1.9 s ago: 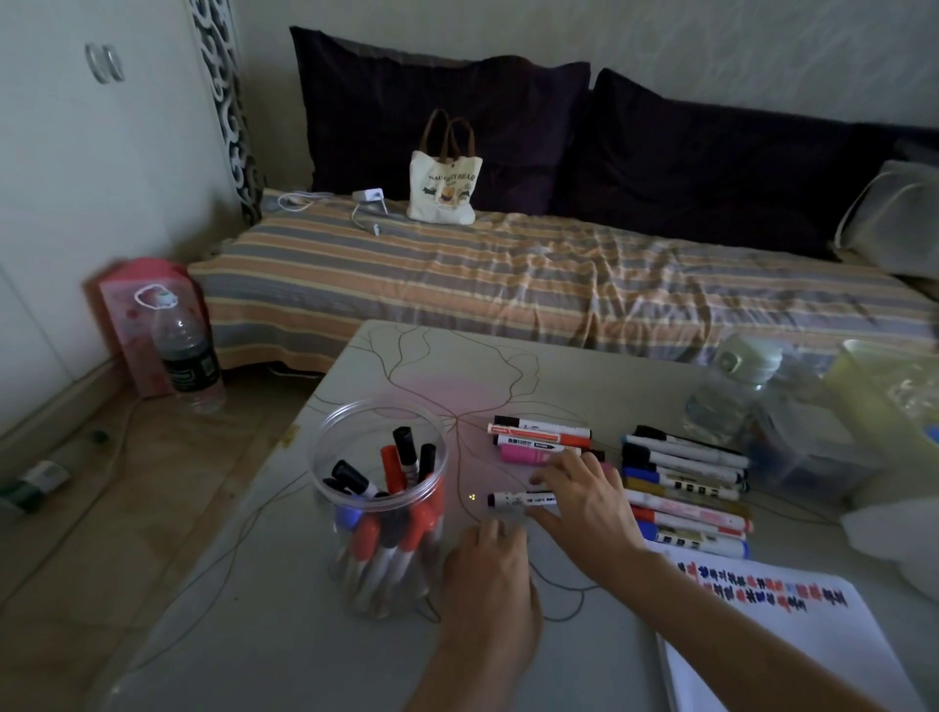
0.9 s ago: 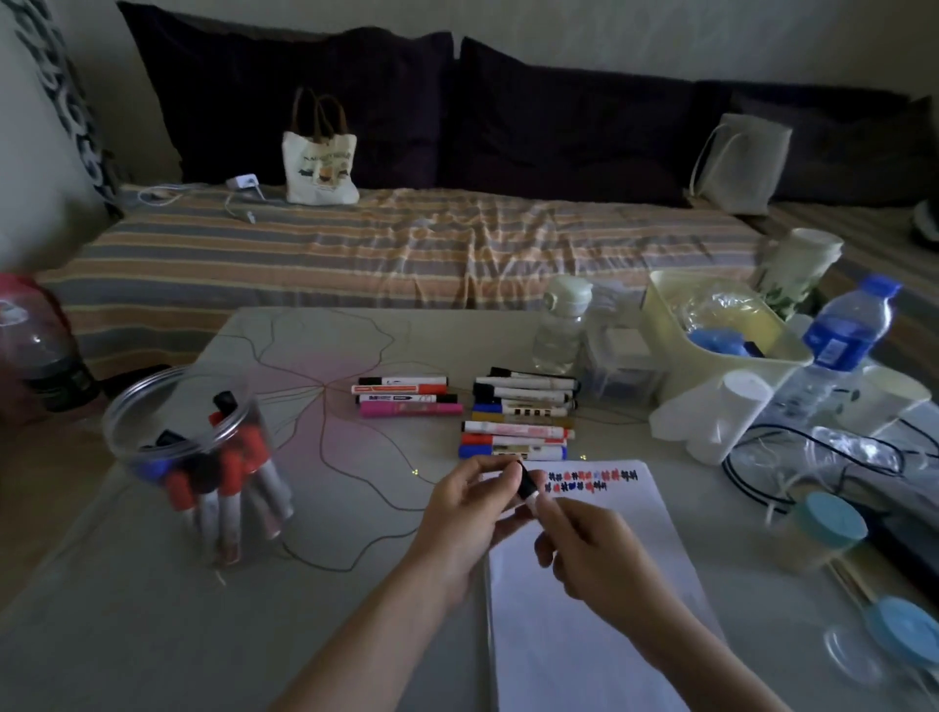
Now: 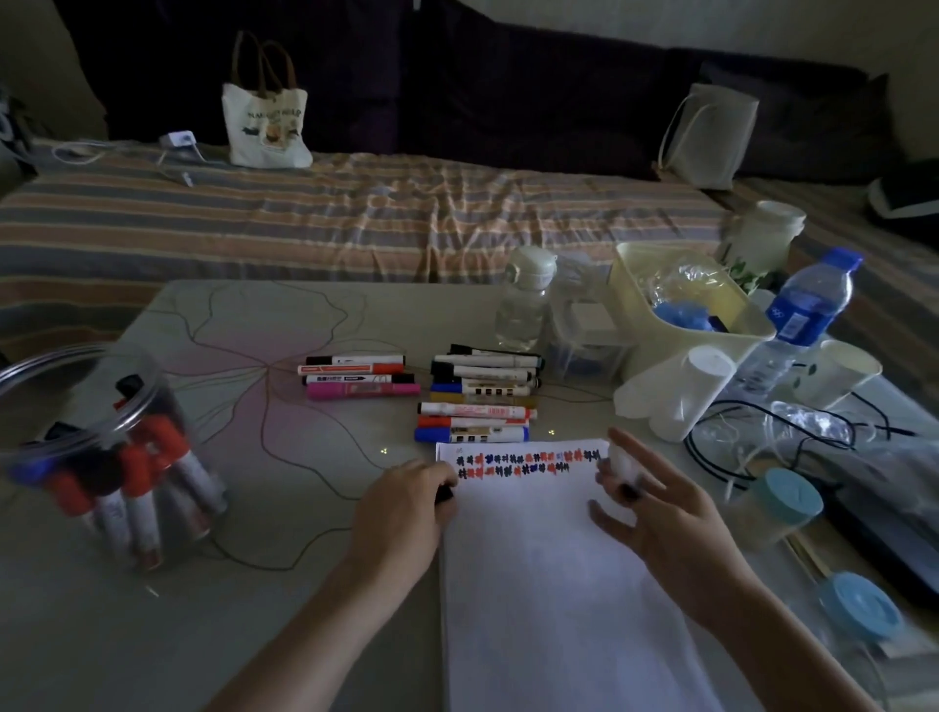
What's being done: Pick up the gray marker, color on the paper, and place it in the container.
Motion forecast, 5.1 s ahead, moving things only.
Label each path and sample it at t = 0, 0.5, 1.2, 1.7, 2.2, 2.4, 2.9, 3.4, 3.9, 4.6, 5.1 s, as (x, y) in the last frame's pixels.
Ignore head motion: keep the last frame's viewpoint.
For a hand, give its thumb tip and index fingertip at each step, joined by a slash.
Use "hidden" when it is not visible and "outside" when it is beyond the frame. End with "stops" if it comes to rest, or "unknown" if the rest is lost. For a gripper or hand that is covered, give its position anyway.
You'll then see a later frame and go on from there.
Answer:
gray marker with black cap: (622, 473) (639, 429) (627, 442) (634, 440) (632, 439) (657, 436) (622, 423) (502, 449) (508, 451) (494, 455) (367, 440)
left hand: (457, 488)/(460, 464) (487, 515)/(464, 469) (486, 518)/(462, 470) (486, 517)/(462, 470) (483, 508)/(463, 465) (456, 493)/(456, 465) (455, 516)/(459, 495) (377, 467)/(380, 454) (384, 463)/(391, 450) (391, 467)/(386, 448) (285, 422)/(265, 405)
right hand: (608, 489)/(603, 439) (595, 442)/(596, 461) (585, 452)/(588, 463) (588, 452)/(592, 464) (588, 451)/(591, 467) (602, 441)/(603, 461) (534, 434)/(540, 455) (447, 437)/(425, 479) (451, 443)/(440, 473) (425, 456)/(405, 476) (394, 500)/(394, 487)

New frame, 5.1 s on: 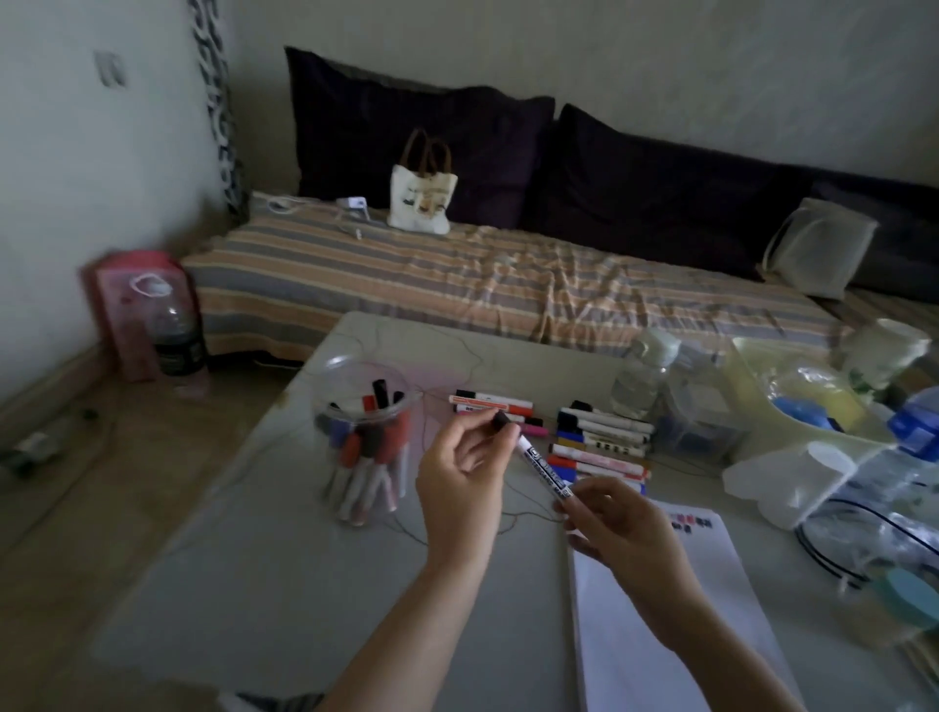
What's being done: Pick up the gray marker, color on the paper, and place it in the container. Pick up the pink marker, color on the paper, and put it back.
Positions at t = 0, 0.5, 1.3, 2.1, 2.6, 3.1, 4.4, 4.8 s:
gray marker with black cap: (536, 460) (349, 351) (376, 396) stops
pink marker: (525, 429) (525, 429) (525, 429) (505, 396) (595, 518) (652, 526) (767, 527) (755, 519)
left hand: (507, 430)/(499, 415) (337, 304)/(319, 300) (488, 525)/(480, 495) (491, 512)/(485, 488) (577, 495)/(573, 481) (609, 492)/(613, 497) (608, 546)/(613, 524) (611, 563)/(610, 511)
right hand: (568, 506)/(567, 497) (507, 468)/(505, 456) (544, 460)/(528, 435) (505, 411)/(502, 409) (601, 536)/(589, 529) (667, 532)/(650, 515) (726, 512)/(720, 523) (708, 512)/(707, 524)

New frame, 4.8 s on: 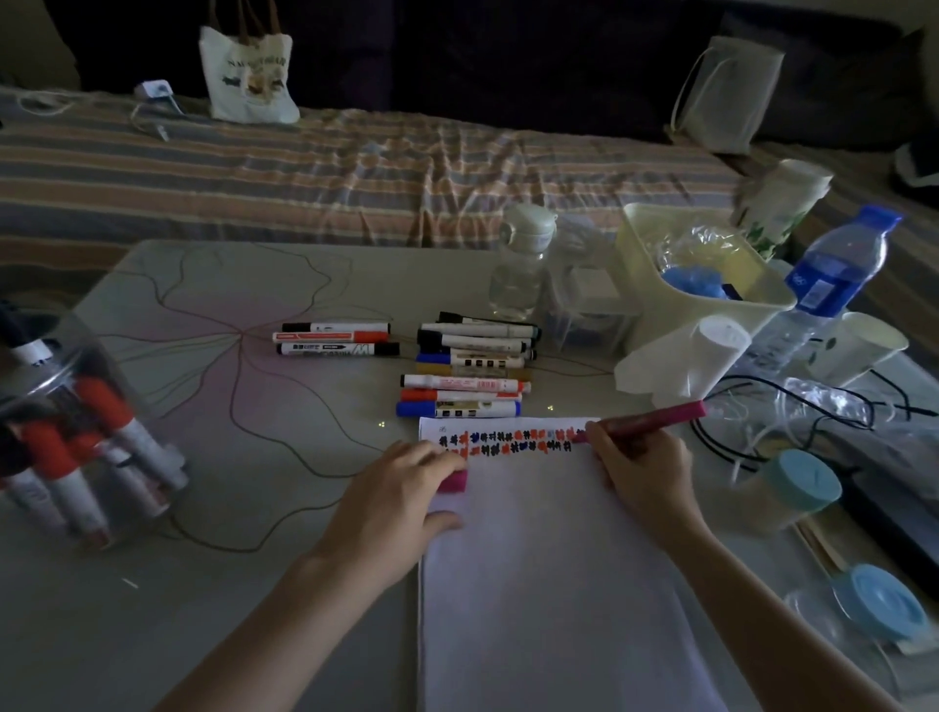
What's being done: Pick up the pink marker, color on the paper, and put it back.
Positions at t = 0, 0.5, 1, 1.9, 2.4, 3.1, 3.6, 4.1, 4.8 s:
pink marker: (643, 421) (644, 427) (648, 426) (668, 403) (523, 465) (441, 463) (450, 451) (438, 449) (472, 399)
left hand: (472, 514)/(472, 449) (473, 515)/(470, 450) (474, 513)/(471, 449) (462, 473)/(467, 434) (391, 489)/(404, 470) (389, 475)/(400, 451) (396, 465)/(395, 433) (357, 423)/(364, 404) (369, 433)/(347, 393)
right hand: (591, 423)/(592, 436) (591, 429)/(597, 432) (598, 430)/(602, 431) (600, 408)/(599, 407) (489, 450)/(466, 466) (414, 452)/(410, 477) (485, 408)/(447, 438) (482, 472)/(470, 445) (488, 424)/(485, 410)

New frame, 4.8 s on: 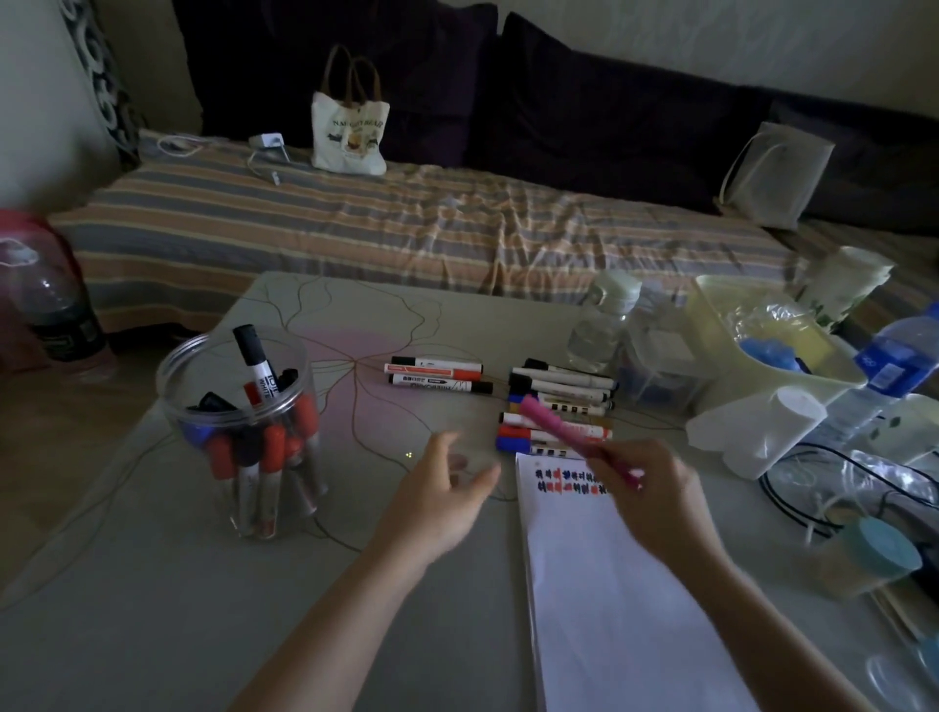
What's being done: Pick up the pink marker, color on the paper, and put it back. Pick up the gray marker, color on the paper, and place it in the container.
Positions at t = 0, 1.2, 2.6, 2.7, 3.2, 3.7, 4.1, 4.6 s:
pink marker: (578, 440) (558, 413) stops
gray whiteboard marker with black cap: (439, 383) (426, 405) (590, 499) (590, 498) (622, 523) (679, 510) (772, 466) (741, 472)
left hand: (501, 462)/(473, 425) (441, 493)/(421, 452) (552, 454)/(567, 458) (557, 453)/(571, 457) (502, 427)/(511, 431) (563, 513)/(565, 487) (587, 556)/(570, 502) (582, 562)/(566, 502)
right hand: (591, 465)/(587, 452) (416, 404)/(425, 398) (600, 503)/(603, 540) (603, 503)/(604, 536) (614, 532)/(611, 519) (682, 509)/(666, 461) (722, 457)/(701, 470) (699, 461)/(682, 486)

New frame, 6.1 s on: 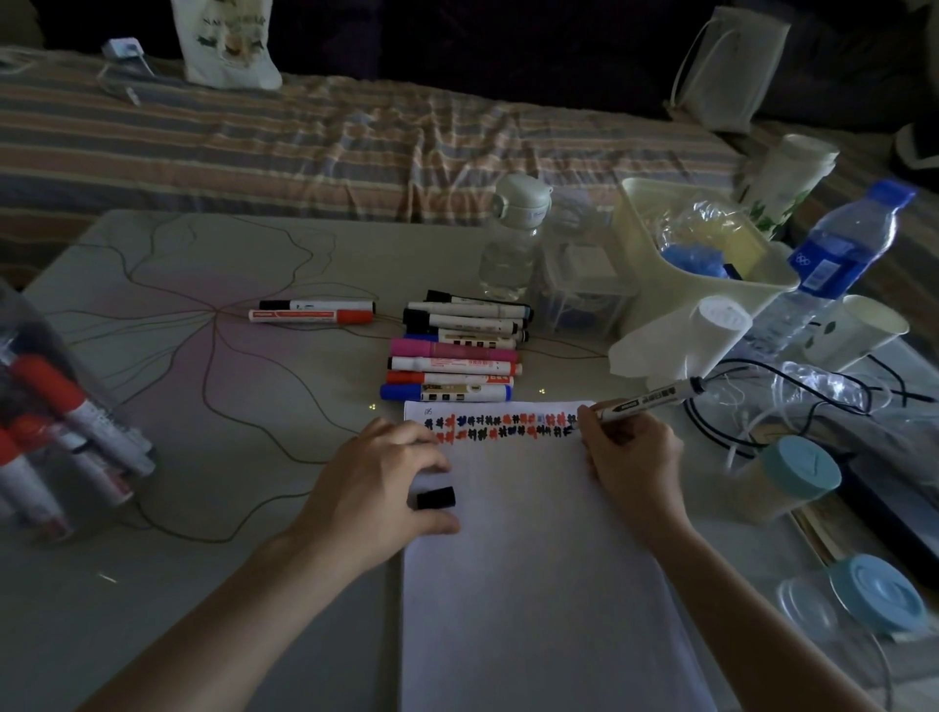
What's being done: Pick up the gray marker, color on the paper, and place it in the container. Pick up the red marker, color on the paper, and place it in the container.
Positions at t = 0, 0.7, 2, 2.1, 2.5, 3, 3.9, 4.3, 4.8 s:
gray whiteboard marker with black cap: (643, 402) (613, 430) (475, 421) (475, 425) (405, 418) (86, 318) (45, 398) stops
red marker: (311, 316) (311, 316) (311, 316) (311, 316) (311, 316) (311, 316) (311, 316) (311, 316) (294, 362)
left hand: (468, 512)/(458, 452) (391, 434)/(410, 401) (353, 447)/(356, 460) (352, 455)/(357, 461) (288, 414)/(282, 400) outside (199, 373)/(223, 354) (284, 448)/(268, 416) (300, 499)/(266, 466)
right hand: (586, 410)/(585, 438) (552, 399)/(501, 433) (395, 429)/(394, 451) (394, 429)/(392, 462) (442, 426)/(426, 449) (47, 450)/(54, 423) (353, 449)/(338, 438) (329, 375)/(315, 356) (288, 362)/(300, 328)

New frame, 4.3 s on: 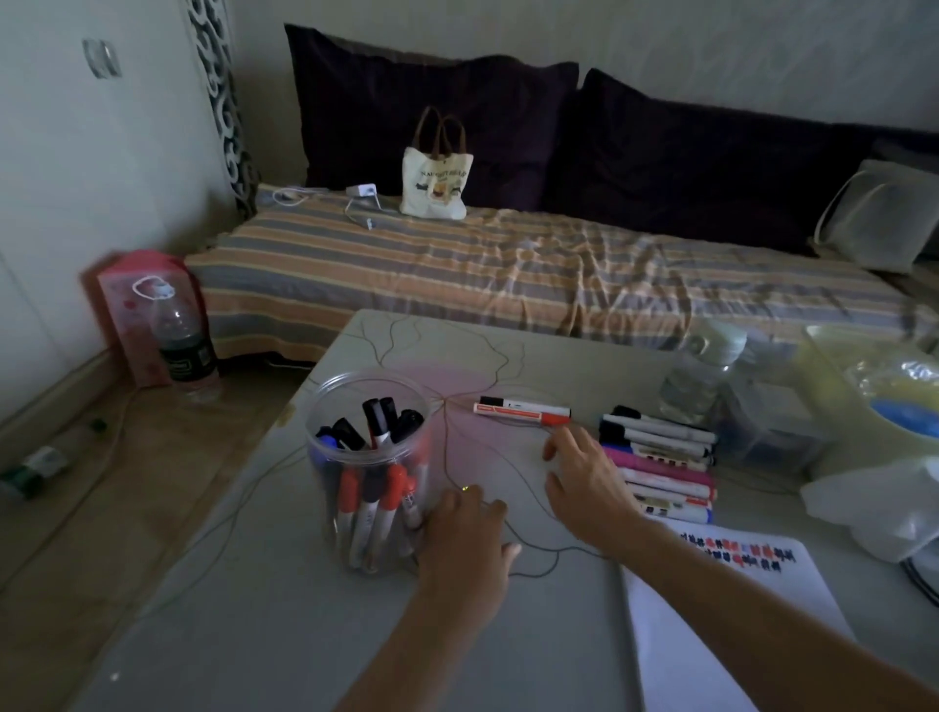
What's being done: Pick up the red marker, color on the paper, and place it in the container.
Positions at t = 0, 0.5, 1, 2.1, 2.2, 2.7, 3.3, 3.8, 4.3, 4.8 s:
red marker: (521, 414) (512, 453) (651, 504) (763, 559) (758, 589) (811, 603) (906, 570) (879, 559) (864, 555) (869, 559)
left hand: (521, 531)/(503, 499) (521, 579)/(499, 543) (558, 490)/(564, 496) (686, 509)/(702, 519) (696, 515)/(711, 519) (631, 510)/(631, 513) (685, 595)/(680, 557) (718, 631)/(685, 558) stops
right hand: (556, 473)/(545, 454) (513, 454)/(522, 426) (629, 503)/(625, 520) (820, 570)/(767, 572) (793, 598)/(750, 600) (801, 602)/(785, 581) (860, 556)/(841, 572) (814, 543)/(815, 565) (801, 546)/(803, 569) (809, 548)/(808, 571)

